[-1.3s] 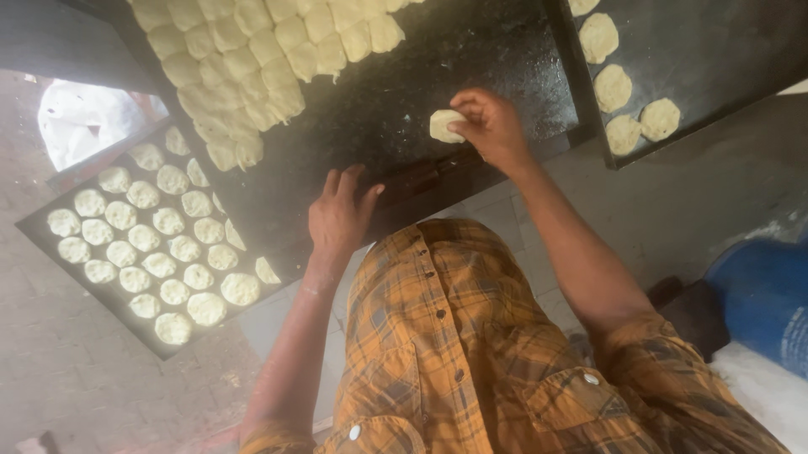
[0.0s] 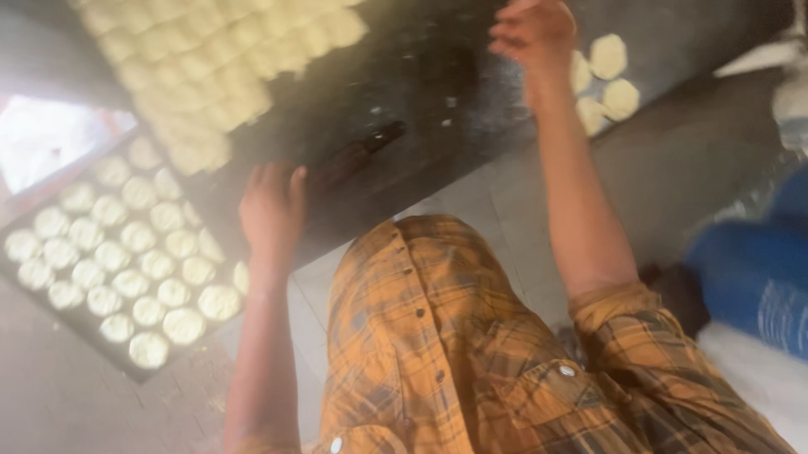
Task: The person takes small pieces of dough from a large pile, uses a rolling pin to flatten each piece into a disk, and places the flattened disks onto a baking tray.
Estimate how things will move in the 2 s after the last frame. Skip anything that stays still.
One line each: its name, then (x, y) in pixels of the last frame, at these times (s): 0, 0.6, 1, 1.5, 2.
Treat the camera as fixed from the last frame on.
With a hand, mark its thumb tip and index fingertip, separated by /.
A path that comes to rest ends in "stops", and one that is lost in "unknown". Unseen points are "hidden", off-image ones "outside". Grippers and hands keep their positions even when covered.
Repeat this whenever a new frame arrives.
small dough piece: (345, 26) (420, 50) (405, 83) (390, 115) (392, 118)
dark wooden rolling pin: (336, 168) (327, 163) (309, 171) (297, 167) (311, 157)
left hand: (299, 170)/(289, 169) (283, 164)/(277, 165) (262, 171)/(260, 175) (244, 173)/(249, 181) (269, 143)/(265, 159)
right hand: (525, 16)/(525, 9) (423, 62)/(438, 25) (411, 113)/(412, 97) (403, 120)/(386, 102) (413, 151)/(413, 107)

